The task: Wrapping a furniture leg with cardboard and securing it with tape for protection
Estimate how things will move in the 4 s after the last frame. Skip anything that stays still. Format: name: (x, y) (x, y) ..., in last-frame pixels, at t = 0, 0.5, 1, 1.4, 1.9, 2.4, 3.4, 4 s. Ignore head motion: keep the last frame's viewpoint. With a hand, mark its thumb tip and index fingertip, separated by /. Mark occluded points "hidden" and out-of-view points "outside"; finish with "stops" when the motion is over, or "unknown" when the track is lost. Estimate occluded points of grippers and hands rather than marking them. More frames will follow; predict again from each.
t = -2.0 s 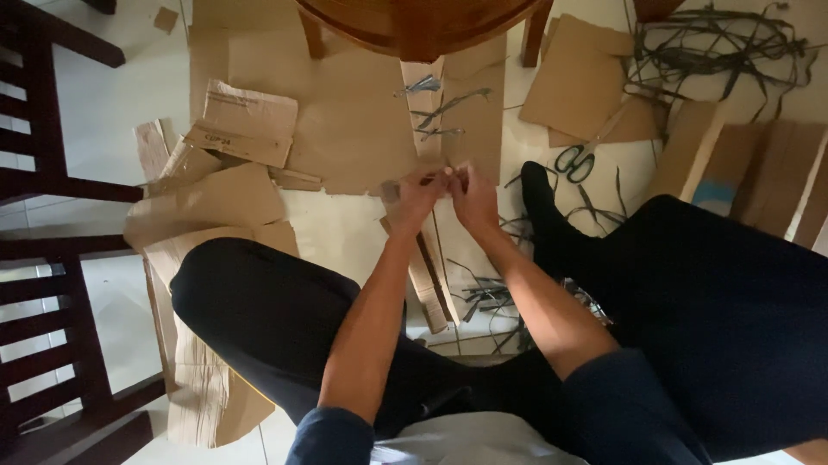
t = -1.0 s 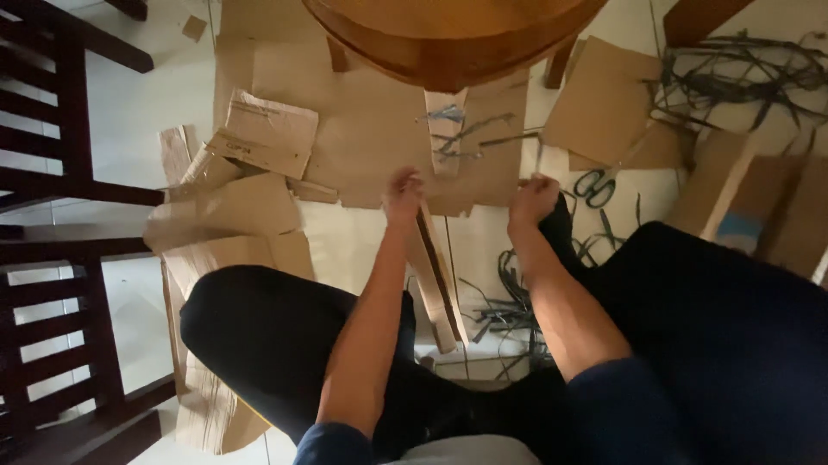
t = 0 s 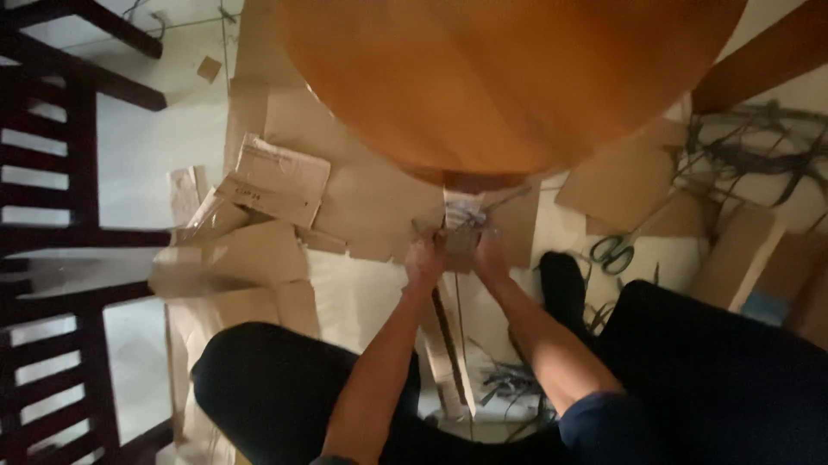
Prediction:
short gray plastic tying strip: (458, 232) (455, 251) (460, 249) (453, 231) stops
left hand: (445, 240)/(436, 239) (446, 251)/(446, 255) (461, 273)/(457, 268) (463, 239)/(429, 216) (444, 215)/(437, 207) (438, 220)/(446, 227) (453, 216)/(456, 219) (457, 221)/(458, 220)
right hand: (471, 235)/(475, 245) (465, 245)/(461, 246) (460, 235)/(456, 237) (471, 237)/(463, 240) (471, 240)/(467, 247) (466, 234)/(458, 234) (460, 237)/(455, 234) (471, 234)/(467, 242)

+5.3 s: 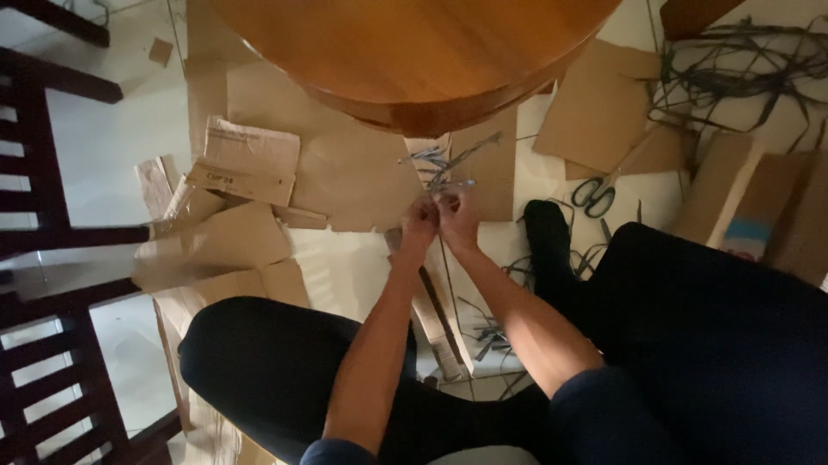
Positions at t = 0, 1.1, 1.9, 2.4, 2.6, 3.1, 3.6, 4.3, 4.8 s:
left hand: (433, 203)/(437, 213) (425, 213)/(425, 216) (417, 210)/(420, 208) (429, 205)/(426, 205) (430, 206)/(429, 205) (436, 196)/(439, 202) (442, 198)/(443, 202) (438, 197)/(436, 198) (436, 196)/(430, 199)
right hand: (436, 192)/(455, 191) (444, 188)/(459, 179) (470, 181)/(475, 178) (449, 202)/(451, 198) (460, 192)/(452, 194) (445, 201)/(452, 204) (439, 205)/(438, 210) (443, 198)/(447, 197) (442, 190)/(447, 192)

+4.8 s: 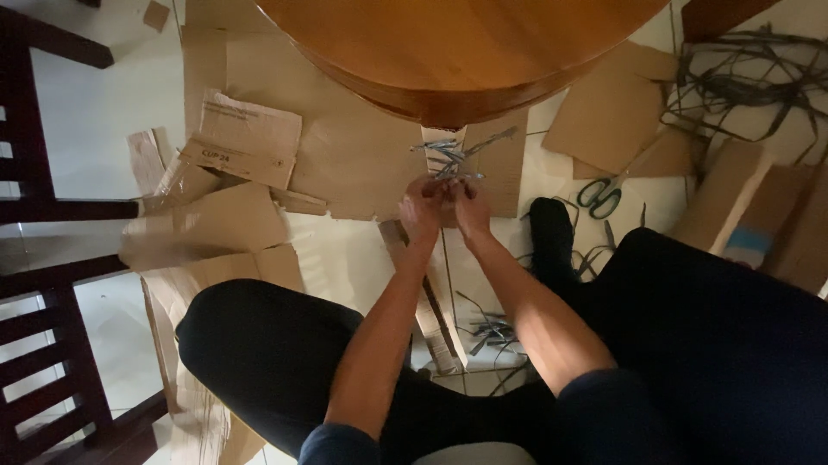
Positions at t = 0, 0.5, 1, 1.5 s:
right hand: (450, 179)/(454, 182) (450, 183)/(446, 186) (461, 181)/(458, 182) (470, 180)/(464, 183)

